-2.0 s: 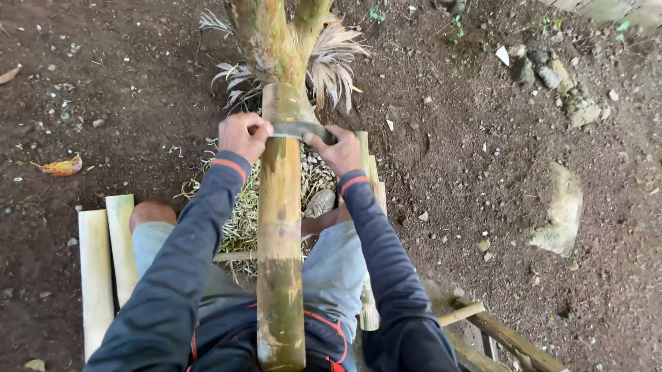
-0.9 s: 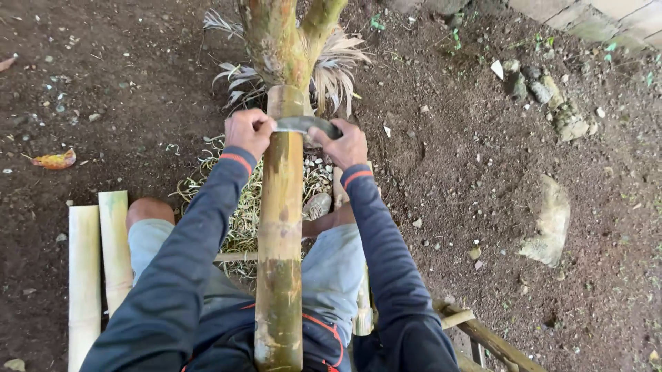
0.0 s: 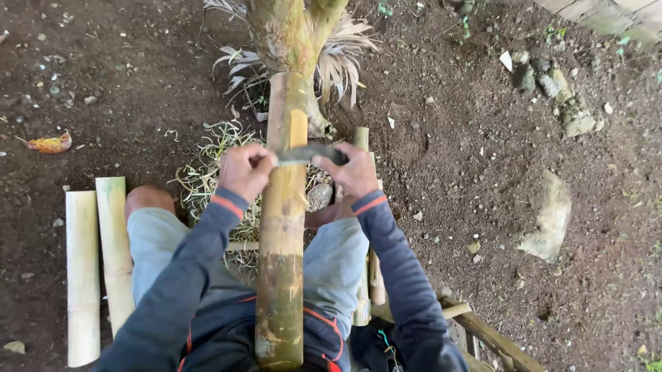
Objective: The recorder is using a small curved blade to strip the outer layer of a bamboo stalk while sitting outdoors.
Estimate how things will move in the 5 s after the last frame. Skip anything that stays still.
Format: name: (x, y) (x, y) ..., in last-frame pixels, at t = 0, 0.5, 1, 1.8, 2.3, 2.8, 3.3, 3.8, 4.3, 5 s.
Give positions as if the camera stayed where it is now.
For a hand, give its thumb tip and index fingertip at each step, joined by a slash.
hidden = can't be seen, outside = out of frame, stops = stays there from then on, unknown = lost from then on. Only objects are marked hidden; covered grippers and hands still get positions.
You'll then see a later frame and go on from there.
small curved knife: (319, 152) (319, 108) (319, 158) (321, 146) (318, 105) (318, 140) (319, 109) (319, 124) (313, 123) (314, 122)
left hand: (271, 157)/(272, 158) (275, 106)/(271, 106) (272, 173)/(269, 175) (271, 152)/(268, 155) (272, 111)/(269, 111) (269, 149)/(266, 151) (274, 118)/(269, 118) (273, 134)/(267, 135) (266, 136)/(265, 138) (267, 131)/(265, 131)
right hand: (313, 162)/(326, 154) (315, 117)/(333, 114) (316, 173)/(327, 171) (316, 152)/(337, 146) (310, 114)/(333, 107) (313, 144)/(335, 139) (310, 117)/(333, 113) (313, 132)/(336, 128) (305, 133)/(327, 123) (308, 130)/(331, 120)

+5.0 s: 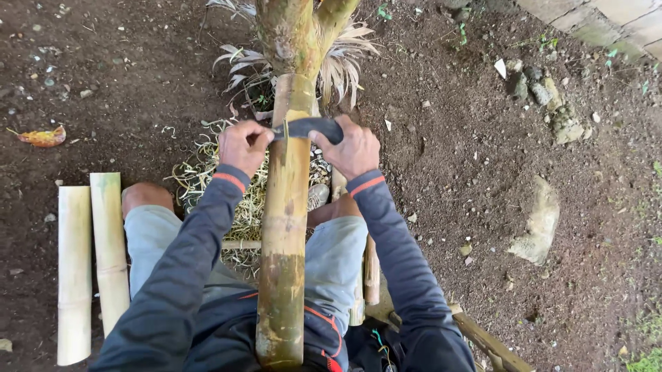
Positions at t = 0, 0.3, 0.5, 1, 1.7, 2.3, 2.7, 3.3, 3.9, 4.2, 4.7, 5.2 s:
small curved knife: (317, 126) (310, 176) (312, 142) (315, 116) (314, 121) (314, 133) (306, 189) (316, 103) (310, 184) (347, 161) (351, 179) (359, 184)
thick, partly peeled bamboo stalk: (284, 221) (284, 221) (284, 221) (284, 221) (284, 221) (284, 221) (284, 221) (284, 221) (284, 221) (291, 224) (296, 218) (302, 216)
left hand: (269, 134)/(266, 134) (264, 201)/(260, 206) (264, 158)/(264, 161) (270, 125)/(266, 125) (269, 133)/(266, 136) (268, 143)/(264, 145) (257, 208)/(253, 214) (273, 114)/(269, 113) (262, 217)/(256, 226) (267, 223)/(287, 220) (306, 229)/(296, 218) (313, 230)/(298, 208)
right hand: (312, 134)/(334, 125) (305, 188)/(323, 170) (305, 154)/(326, 145) (310, 126)/(334, 119) (307, 131)/(331, 123) (308, 141)/(333, 134) (302, 192)/(327, 179) (310, 112)/(337, 102) (310, 188)/(333, 175) (348, 173)/(348, 174) (356, 193)/(356, 204) (362, 197)/(356, 205)

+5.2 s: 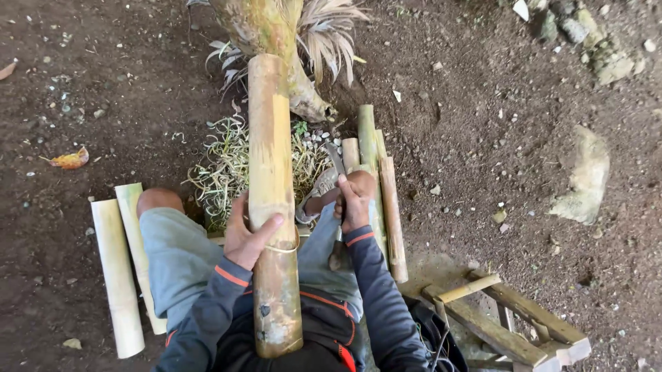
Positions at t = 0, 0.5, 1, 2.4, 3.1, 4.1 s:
small curved knife: (338, 165) (333, 157) (305, 101) (299, 98) (301, 119) (295, 96)
left hand: (275, 217)/(266, 197) (318, 238)/(313, 236) (254, 94)/(252, 91) (252, 98)/(247, 97) (253, 119)/(253, 116) (250, 97)/(247, 94)
right hand: (342, 179)/(339, 188) (340, 170)/(340, 181) (301, 108)/(322, 107) (294, 106)/(317, 108) (292, 127)/(315, 124) (288, 104)/(312, 99)

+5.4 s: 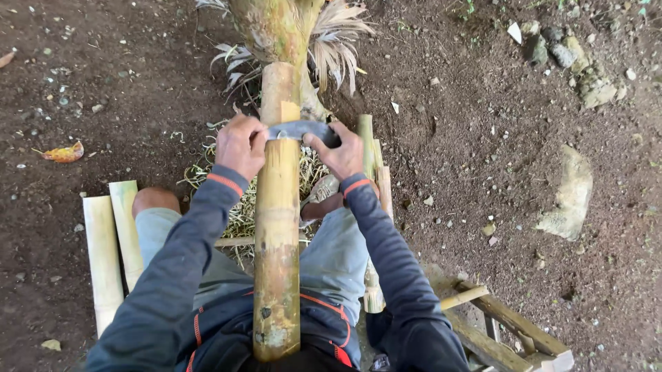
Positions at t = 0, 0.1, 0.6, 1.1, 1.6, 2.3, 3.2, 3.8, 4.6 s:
small curved knife: (311, 130) (313, 146) (313, 112) (311, 124) (307, 134) (304, 121) (300, 101) (299, 150) (297, 165)
left hand: (263, 134)/(263, 135) (263, 151)/(260, 150) (264, 111)/(265, 110) (264, 128)/(260, 125) (256, 143)/(259, 145) (254, 129)/(253, 129) (253, 106)/(250, 104) (249, 167)/(249, 171) (246, 188)/(250, 192)
right hand: (305, 138)/(325, 134) (306, 154)/(325, 148) (309, 118)/(335, 124) (306, 132)/(327, 127) (302, 144)/(325, 145) (299, 130)/(319, 124) (294, 109)/(319, 106) (292, 160)/(308, 155) (290, 175)/(315, 165)

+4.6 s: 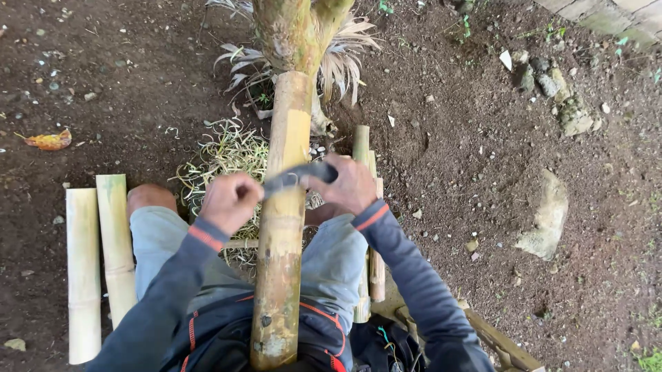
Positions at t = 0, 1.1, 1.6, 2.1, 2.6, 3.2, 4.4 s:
small curved knife: (308, 172) (309, 155) (305, 110) (305, 109) (304, 181) (312, 108) (316, 182)
left hand: (255, 190)/(258, 195) (257, 168)/(260, 172) (257, 122)/(258, 120) (260, 119)/(258, 118) (258, 215)/(258, 217) (265, 114)/(264, 114) (264, 212)/(264, 215)
right hand: (303, 181)/(326, 172) (303, 164)/(325, 156) (299, 120)/(319, 111) (298, 117)/(321, 107) (300, 197)/(312, 175) (306, 116)/(328, 106) (313, 192)/(327, 176)

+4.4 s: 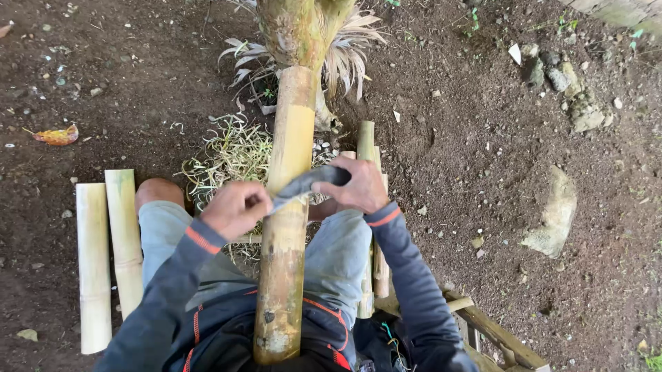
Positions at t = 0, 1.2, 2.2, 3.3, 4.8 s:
small curved knife: (319, 177) (371, 149) (334, 105) (337, 166) (325, 102)
thick, partly peeled bamboo stalk: (286, 215) (297, 207) (289, 223) stops
left hand: (267, 206)/(267, 209) (307, 207)/(301, 190) (291, 97)/(289, 92) (289, 176)/(288, 178) (276, 106)/(275, 98)
right hand: (315, 187)/(331, 171) (374, 161)/(374, 175) (329, 112)/(345, 104) (329, 178)/(339, 163) (318, 112)/(337, 101)

